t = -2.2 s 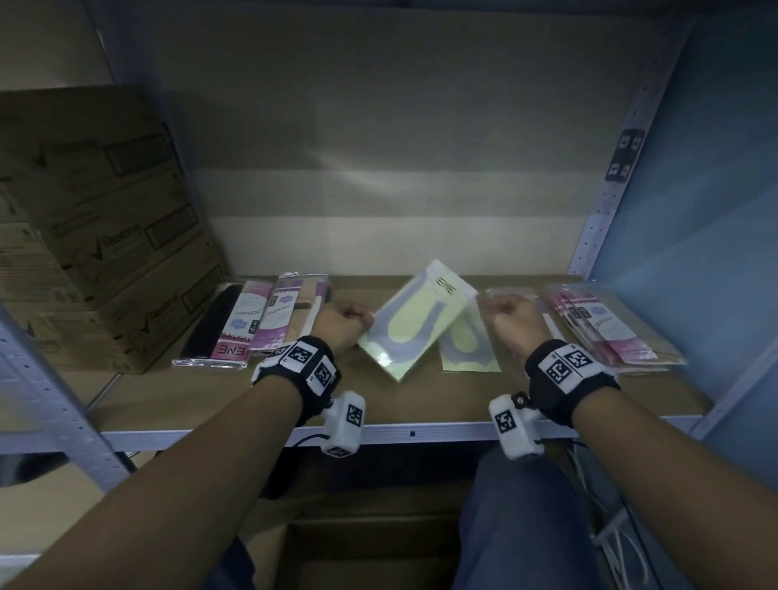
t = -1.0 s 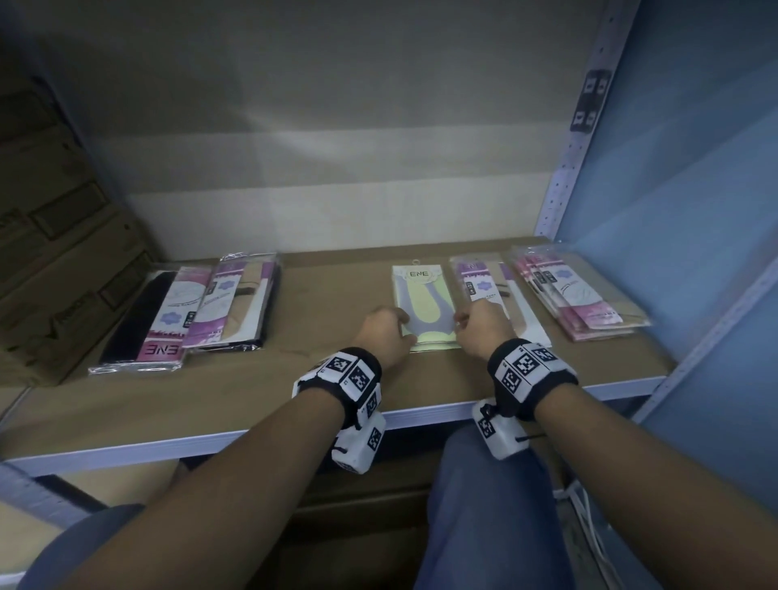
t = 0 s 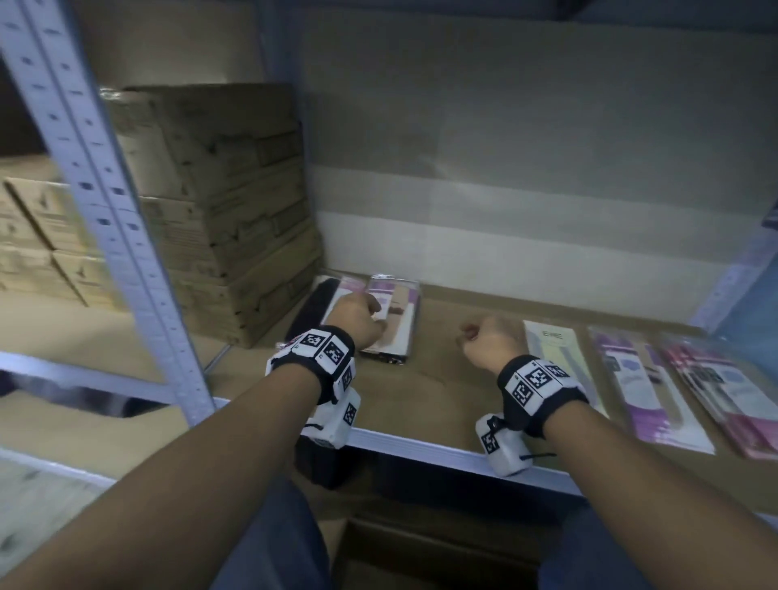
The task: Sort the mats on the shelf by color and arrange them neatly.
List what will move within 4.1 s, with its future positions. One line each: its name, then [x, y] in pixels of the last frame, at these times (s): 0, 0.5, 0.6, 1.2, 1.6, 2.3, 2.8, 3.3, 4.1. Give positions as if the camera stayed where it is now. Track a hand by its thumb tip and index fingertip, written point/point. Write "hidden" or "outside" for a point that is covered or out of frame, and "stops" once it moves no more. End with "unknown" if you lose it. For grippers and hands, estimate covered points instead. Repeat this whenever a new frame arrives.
black and pink packet: [327, 305] [328, 316] [328, 316] [325, 309] [364, 301] [503, 324] [550, 338] [555, 345] [565, 335]
purple and beige packet: [391, 315] [383, 315] [385, 315] [391, 311] [432, 304] [575, 333] [643, 355] [656, 378] [652, 376]
left hand: [384, 321]/[379, 310] [309, 342]/[288, 345] [311, 342]/[289, 345] [295, 309]/[286, 309] [337, 315]/[336, 316] [478, 341]/[476, 340] [527, 361]/[520, 353] [530, 368]/[522, 358] [546, 364]/[536, 354]
right hand: [465, 336]/[463, 331] [393, 339]/[401, 349] [396, 344]/[402, 352] [417, 328]/[419, 316] [458, 328]/[460, 313] [613, 370]/[610, 350] [687, 400]/[685, 379] [717, 423]/[699, 397] [591, 368]/[597, 356]

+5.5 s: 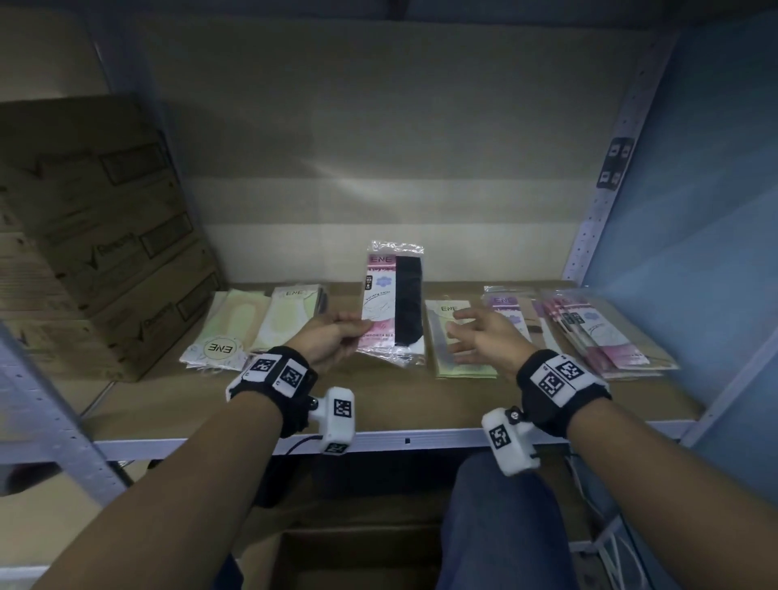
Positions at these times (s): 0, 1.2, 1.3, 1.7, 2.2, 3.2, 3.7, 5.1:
black and pink packet: [393, 302] [387, 338] [381, 345] stops
green packet with orange liner: [233, 328] [233, 328] [233, 328] [233, 328] [227, 330] [237, 304] [346, 293] [383, 305]
green packet with white liner: [288, 317] [288, 317] [288, 317] [288, 317] [288, 317] [321, 297] [422, 291] [450, 339]
left hand: [369, 329]/[369, 321] [361, 351]/[355, 336] [341, 337]/[338, 324] [241, 329]/[231, 322] [203, 359]/[185, 367] [216, 333]/[221, 331] [324, 325]/[330, 318] [366, 334]/[369, 329]
right hand: [447, 327]/[454, 317] [415, 352]/[413, 341] [405, 344]/[403, 335] [341, 336]/[338, 334] [299, 342]/[305, 347] [345, 321]/[350, 305] [448, 323]/[455, 310] [489, 362]/[491, 363]

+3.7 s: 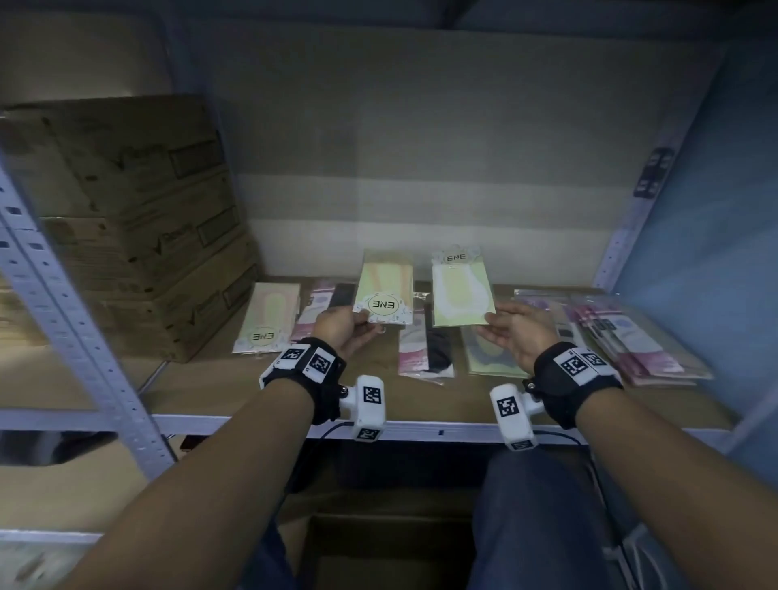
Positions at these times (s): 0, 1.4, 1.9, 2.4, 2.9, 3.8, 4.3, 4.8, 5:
green packet with orange liner: [385, 288] [419, 301] [443, 298] [445, 334] [444, 366] [439, 305] [486, 324] [487, 333] [485, 339]
green packet with white liner: [462, 288] [491, 335] [495, 320] [495, 320] [495, 320] [495, 320] hidden hidden hidden
left hand: [365, 318]/[370, 311] [403, 328]/[404, 323] [427, 331]/[424, 324] [388, 309]/[377, 298] [401, 335]/[399, 338] [421, 331]/[411, 325] [474, 349]/[465, 334] [478, 366]/[471, 349] [459, 349]/[453, 340]
right hand: [485, 321]/[490, 309] [522, 362]/[523, 362] [472, 325]/[474, 330] [500, 325]/[490, 328] [498, 330]/[487, 324] [463, 344]/[467, 332] [512, 344]/[514, 338] [520, 357]/[518, 354] [510, 343]/[506, 333]

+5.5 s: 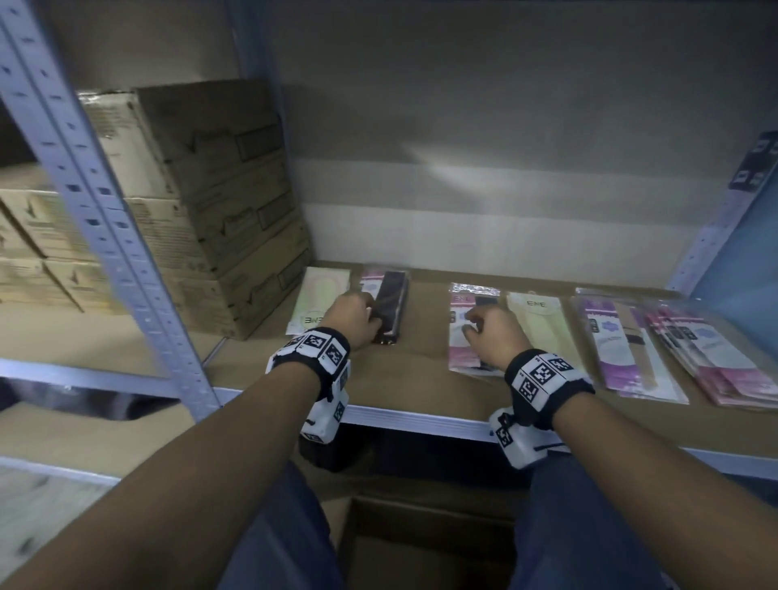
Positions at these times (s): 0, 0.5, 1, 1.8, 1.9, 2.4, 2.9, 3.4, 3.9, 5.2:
green packet with pink liner: [319, 299] [319, 299] [321, 301] [333, 285] [346, 284] [440, 285] [495, 294] [465, 288] [409, 284] [460, 294]
black and pink packet: [384, 299] [384, 299] [373, 300] [406, 283] [423, 282] [533, 292] [590, 311] [555, 312] [490, 320] [490, 315]
left hand: [379, 319]/[373, 309] [296, 328]/[280, 335] [301, 327]/[280, 341] [309, 297]/[302, 294] [322, 301]/[315, 296] [418, 309]/[411, 304] [473, 325]/[476, 317] [445, 320]/[437, 308] [387, 318]/[383, 306] [437, 337]/[430, 327]
right hand: [469, 325]/[469, 316] [388, 321]/[395, 329] [384, 331]/[391, 325] [436, 305]/[435, 291] [452, 307]/[452, 291] [564, 328]/[565, 308] [627, 356]/[628, 333] [592, 354]/[594, 331] [527, 357]/[526, 337] [489, 339]/[489, 334]

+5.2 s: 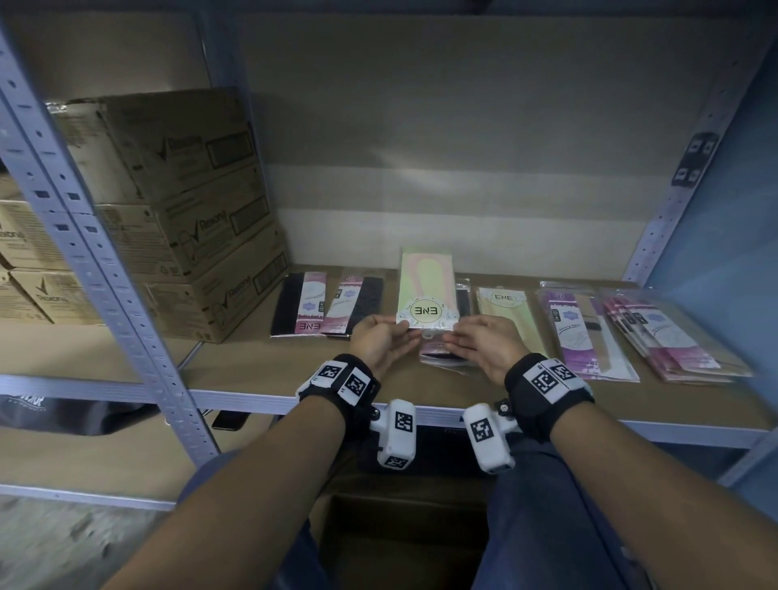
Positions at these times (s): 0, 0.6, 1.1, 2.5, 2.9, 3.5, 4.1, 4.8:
green packet with pink liner: [428, 290] [430, 343] [435, 353] [516, 309] [526, 317] [516, 322] [506, 323] [506, 323]
left hand: [406, 330]/[398, 320] [355, 290]/[358, 295] [382, 329]/[386, 329] [496, 331]/[488, 318] [510, 339]/[505, 325] [503, 351]/[499, 337] [441, 312]/[438, 301] [287, 331]/[271, 331]
right hand: [454, 329]/[454, 325] [495, 318]/[484, 328] [494, 318]/[486, 316] [537, 332]/[538, 323] [544, 350]/[544, 342] [541, 356]/[541, 348] [509, 322]/[511, 316] [365, 323]/[374, 333]

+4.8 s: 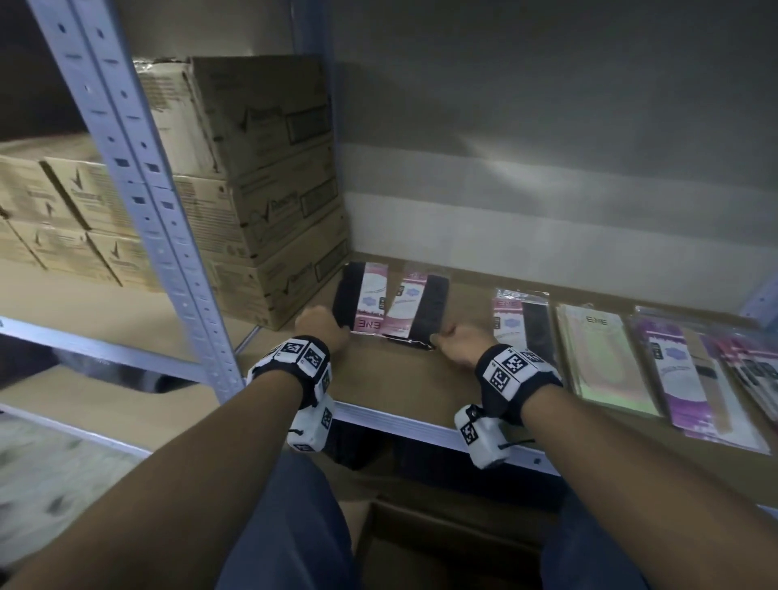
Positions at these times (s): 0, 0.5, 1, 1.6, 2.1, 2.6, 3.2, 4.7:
black and pink packet: [361, 297] [360, 297] [364, 291] [396, 291] [475, 282] [503, 308] [453, 298] [500, 298]
black and pink packet: [416, 307] [414, 307] [414, 295] [482, 288] [576, 299] [616, 320] [558, 325] [535, 366]
left hand: [347, 328]/[330, 325] [344, 330]/[326, 330] [347, 311]/[334, 306] [375, 303]/[373, 294] [453, 312]/[447, 300] [487, 330]/[484, 318] [434, 315]/[430, 301] [477, 314]/[469, 297]
right hand: [435, 332]/[442, 344] [422, 338]/[436, 342] [423, 313]/[428, 307] [503, 317]/[506, 305] [601, 343]/[608, 323] [645, 371]/[656, 349] [593, 369]/[597, 348] [536, 322]/[533, 329]

